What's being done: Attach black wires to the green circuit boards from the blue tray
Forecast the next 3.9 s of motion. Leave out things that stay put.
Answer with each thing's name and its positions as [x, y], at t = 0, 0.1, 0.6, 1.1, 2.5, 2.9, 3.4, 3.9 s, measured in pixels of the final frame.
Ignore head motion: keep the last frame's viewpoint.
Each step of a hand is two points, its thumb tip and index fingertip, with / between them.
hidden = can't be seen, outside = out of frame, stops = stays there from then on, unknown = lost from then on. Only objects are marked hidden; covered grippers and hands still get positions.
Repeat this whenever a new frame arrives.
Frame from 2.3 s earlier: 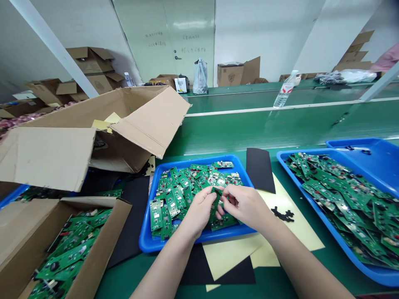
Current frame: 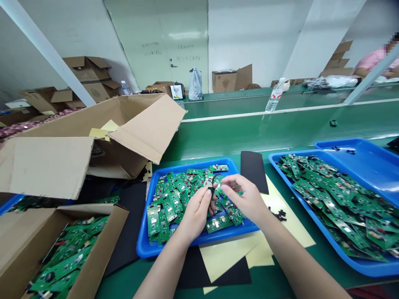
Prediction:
green circuit board: [210, 199] [211, 199] [211, 201] [212, 196] [219, 199] [216, 198] [223, 205] [219, 198]
thin black strip: [214, 181] [214, 183] [214, 191] [215, 193] [219, 199] [216, 196] [225, 203] [219, 197]
left hand: [213, 189]/[220, 192] [214, 190]/[221, 195] [218, 198]/[222, 189] [213, 196]/[215, 181] [210, 196]/[213, 188] [213, 198]/[214, 186] [227, 217]/[227, 195] [214, 198]/[216, 188]
right hand: [223, 186]/[222, 183] [218, 192]/[217, 190] [218, 194]/[217, 193] [223, 195]/[220, 198] [221, 198]/[217, 193] [222, 204]/[217, 193] [226, 212]/[228, 200] [222, 201]/[226, 205]

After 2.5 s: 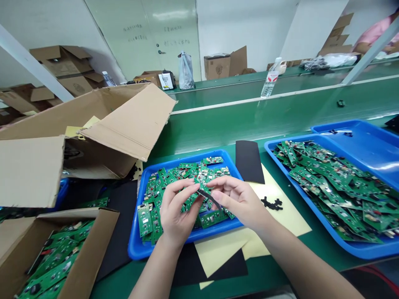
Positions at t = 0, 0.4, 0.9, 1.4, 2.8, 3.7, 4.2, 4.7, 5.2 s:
green circuit board: [209, 198] [206, 196] [213, 204] [209, 196] [208, 193] [211, 204] [215, 218] [213, 200] [210, 195]
thin black strip: [209, 197] [206, 194] [215, 201] [209, 195] [212, 192] [211, 188] [216, 192] [214, 194] [210, 194]
left hand: [200, 194]/[201, 186] [204, 196]/[202, 183] [218, 216]/[216, 194] [205, 196]/[205, 186] [214, 207]/[212, 189] [208, 204]/[209, 187] [215, 217]/[219, 205] [218, 207]/[216, 198] [203, 195]/[206, 190]
right hand: [210, 197]/[207, 191] [212, 203]/[207, 190] [217, 211]/[219, 197] [212, 199]/[217, 203] [215, 196]/[218, 192] [219, 190]/[212, 192] [225, 190]/[214, 191] [223, 192]/[207, 185] [211, 194]/[216, 204]

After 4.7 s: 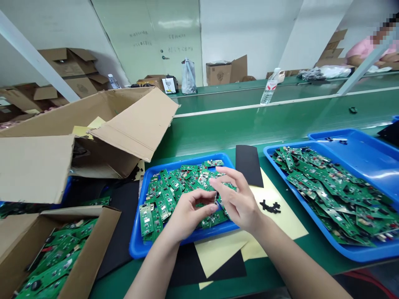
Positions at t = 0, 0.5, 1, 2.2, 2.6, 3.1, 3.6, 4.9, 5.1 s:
green circuit board: [215, 200] [212, 195] [213, 196] [214, 198] [215, 199] [211, 200] [211, 201] [212, 187] [210, 180]
thin black strip: [216, 194] [213, 194] [213, 194] [212, 187] [211, 187] [210, 191] [211, 192] hidden hidden
left hand: [220, 207]/[218, 199] [205, 195]/[209, 190] [211, 200]/[211, 190] [212, 197]/[210, 183] [214, 198]/[212, 180] [211, 196]/[212, 185] [209, 197]/[214, 191] [205, 189]/[206, 190] [206, 187]/[205, 183]
right hand: [225, 193]/[211, 185] [214, 194]/[218, 203] [214, 201]/[220, 207] [218, 191]/[217, 183] [219, 192]/[216, 197] [217, 194]/[214, 199] [216, 192]/[212, 198] [209, 192]/[207, 172] [207, 188]/[205, 168]

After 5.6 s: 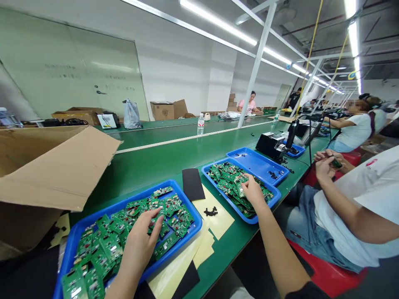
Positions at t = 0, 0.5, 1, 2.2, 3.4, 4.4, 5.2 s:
black foam sheet with yellow backing: [171, 284] [171, 284] [171, 284] [171, 284] outside outside outside
left hand: [163, 217]/[162, 210] [163, 219]/[164, 213] [164, 221]/[167, 217] [221, 226]/[220, 216] outside outside outside
right hand: [243, 183]/[244, 174] [219, 208]/[218, 213] [214, 211]/[217, 218] [212, 211]/[217, 219] [199, 291]/[189, 289] outside/[170, 290] outside

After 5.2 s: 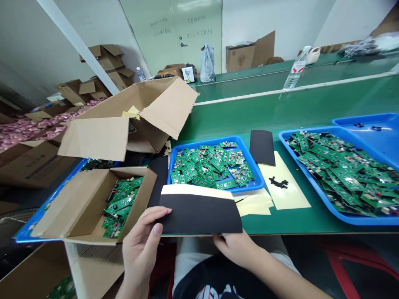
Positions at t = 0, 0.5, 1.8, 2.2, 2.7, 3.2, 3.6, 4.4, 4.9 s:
black foam sheet with yellow backing: [199, 212] [228, 219] [229, 220] [224, 217] [224, 213] [220, 207] stops
thin black strip: hidden hidden [228, 206] [233, 201] [265, 202] [324, 204] [262, 183] [242, 162] [235, 167]
green circuit board: hidden hidden hidden hidden hidden hidden [205, 180] [213, 170] [217, 173]
left hand: [158, 221]/[166, 214] [197, 220]/[186, 196] [204, 213]/[202, 205] [212, 222]/[217, 212] [225, 224]/[224, 209] [222, 207]/[223, 200] [204, 186]/[206, 186] [222, 163]/[220, 164] [222, 165]/[226, 166]
right hand: [211, 233]/[205, 228] [252, 210]/[247, 197] [238, 202]/[234, 204] [245, 194]/[242, 195] unknown

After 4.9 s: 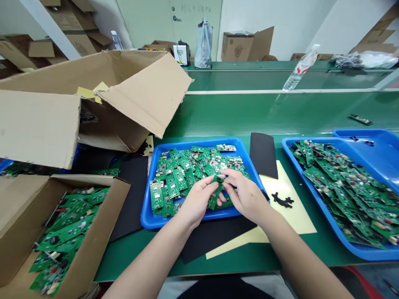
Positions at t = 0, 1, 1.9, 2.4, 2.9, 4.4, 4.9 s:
thin black strip: [240, 186] [241, 186] [241, 186] [225, 182] [224, 184] [236, 186] [232, 186]
green circuit board: [215, 192] [215, 192] [218, 189] [222, 188] [222, 189] [234, 192] [230, 188]
left hand: [224, 182]/[228, 183] [223, 180]/[228, 176] [222, 180]/[228, 181] [223, 184]/[228, 188] [224, 186]/[227, 196] [230, 202]/[239, 180] [224, 195]/[230, 179]
right hand: [226, 184]/[218, 174] [227, 184]/[218, 174] [227, 183]/[220, 170] [229, 183]/[222, 169] [229, 181]/[228, 186] [239, 187]/[236, 192] [241, 194]/[234, 194]

